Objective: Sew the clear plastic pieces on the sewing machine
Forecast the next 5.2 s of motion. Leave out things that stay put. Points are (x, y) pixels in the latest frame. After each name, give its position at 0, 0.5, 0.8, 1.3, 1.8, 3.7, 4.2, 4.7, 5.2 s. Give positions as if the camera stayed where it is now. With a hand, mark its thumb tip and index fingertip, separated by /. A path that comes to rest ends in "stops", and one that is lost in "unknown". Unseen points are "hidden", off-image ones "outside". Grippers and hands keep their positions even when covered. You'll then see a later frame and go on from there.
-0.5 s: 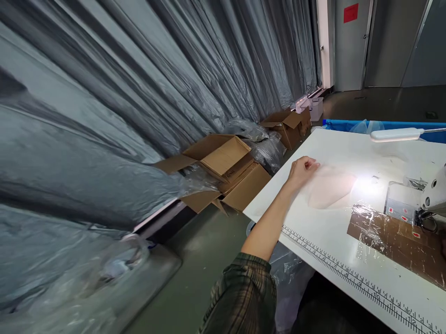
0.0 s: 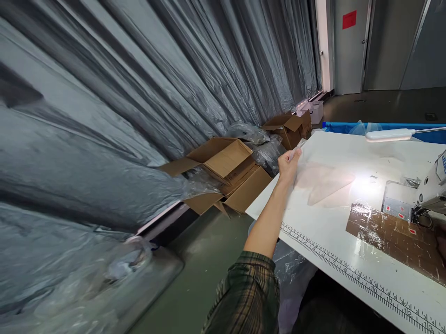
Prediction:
clear plastic piece: (307, 167) (316, 190) (336, 205) (311, 300) (373, 229) (401, 230) (432, 301) (424, 230) (430, 234)
left hand: (301, 144)/(298, 157) (306, 195)/(302, 194) (332, 221)/(328, 218) outside/(319, 326) (364, 215)/(354, 192) (389, 195)/(374, 199) (402, 265)/(393, 252) (404, 199)/(404, 203) (407, 205)/(409, 210)

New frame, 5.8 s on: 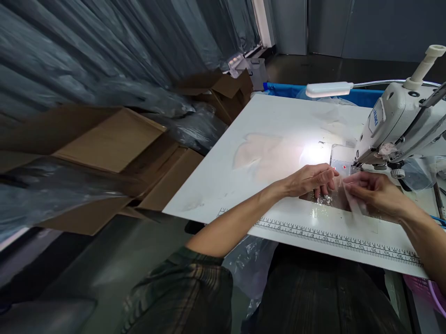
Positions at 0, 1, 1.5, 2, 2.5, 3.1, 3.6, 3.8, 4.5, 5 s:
clear plastic piece: (341, 193) (333, 188) (331, 188) (332, 189) (332, 188) (338, 193) stops
left hand: (339, 177)/(340, 184) (326, 180)/(324, 163) (324, 177)/(322, 164) (324, 177)/(322, 163) (325, 178)/(322, 163) (340, 180)/(336, 179) (347, 181)/(350, 174) stops
right hand: (342, 188)/(344, 184) (358, 188)/(345, 182) (357, 192)/(343, 184) (358, 193)/(345, 184) (359, 196)/(344, 190) (357, 201)/(342, 197) (360, 195)/(346, 187) stops

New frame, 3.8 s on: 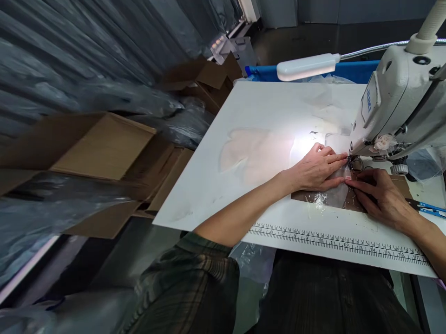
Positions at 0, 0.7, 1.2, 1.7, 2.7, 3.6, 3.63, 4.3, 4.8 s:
clear plastic piece: (337, 188) (337, 191) (337, 190) (338, 188) (341, 181) (338, 161) (338, 160) (338, 151) (335, 147)
left hand: (343, 178)/(348, 164) (344, 179)/(347, 164) (345, 179)/(347, 164) (346, 179)/(345, 164) (346, 184)/(343, 172) (338, 189)/(338, 186) (339, 189)/(338, 186) (339, 186)/(342, 175) (338, 180)/(345, 168)
right hand: (357, 191)/(342, 182) (358, 189)/(343, 184) (357, 189)/(344, 184) (358, 189)/(344, 184) (357, 190)/(344, 180) (355, 185)/(345, 172) (355, 185)/(345, 172) (362, 181)/(351, 171) (370, 168)/(370, 173)

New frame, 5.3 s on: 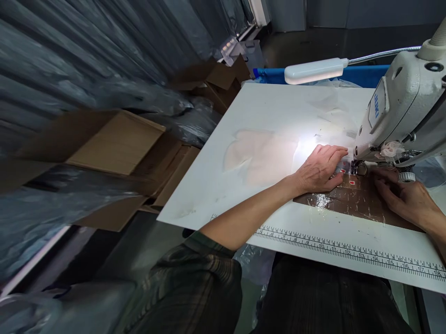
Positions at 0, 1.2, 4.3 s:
clear plastic piece: (340, 148) (339, 132) hidden
left hand: (340, 171)/(347, 157) (346, 144)/(346, 136) (246, 138)/(246, 144)
right hand: (375, 180)/(374, 176) (371, 182)/(364, 177) (337, 193)/(320, 184)

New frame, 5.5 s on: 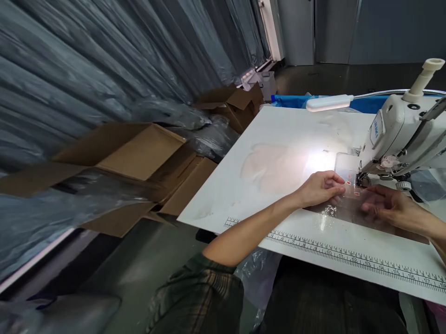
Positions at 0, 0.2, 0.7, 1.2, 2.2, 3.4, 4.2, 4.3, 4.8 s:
clear plastic piece: (354, 202) (352, 200) (353, 197) (355, 204) (343, 198) (341, 201) (344, 208) stops
left hand: (347, 190)/(343, 186) (347, 182)/(337, 182) (341, 172)/(332, 178) (349, 209)/(349, 200) (337, 188)/(333, 174) (337, 191)/(336, 176) (347, 223)/(344, 225) (346, 225)/(343, 226) (339, 225)/(337, 228)
right hand: (359, 206)/(361, 199) (369, 184)/(370, 195) (371, 181)/(371, 193) (369, 202)/(373, 200) (359, 202)/(348, 193) (366, 204)/(352, 195) stops

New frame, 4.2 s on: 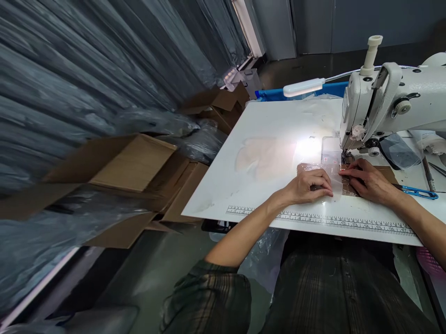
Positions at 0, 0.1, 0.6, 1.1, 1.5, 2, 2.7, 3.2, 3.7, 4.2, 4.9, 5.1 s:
left hand: (333, 194)/(330, 197) (331, 196)/(329, 197) (326, 197)/(325, 200) (317, 198)/(327, 193) (325, 191)/(321, 197) (323, 189)/(322, 195) (329, 196)/(330, 197) (332, 194)/(331, 196) (331, 196)/(332, 198) (337, 177)/(338, 171) (338, 169)/(340, 158) (338, 169)/(340, 159)

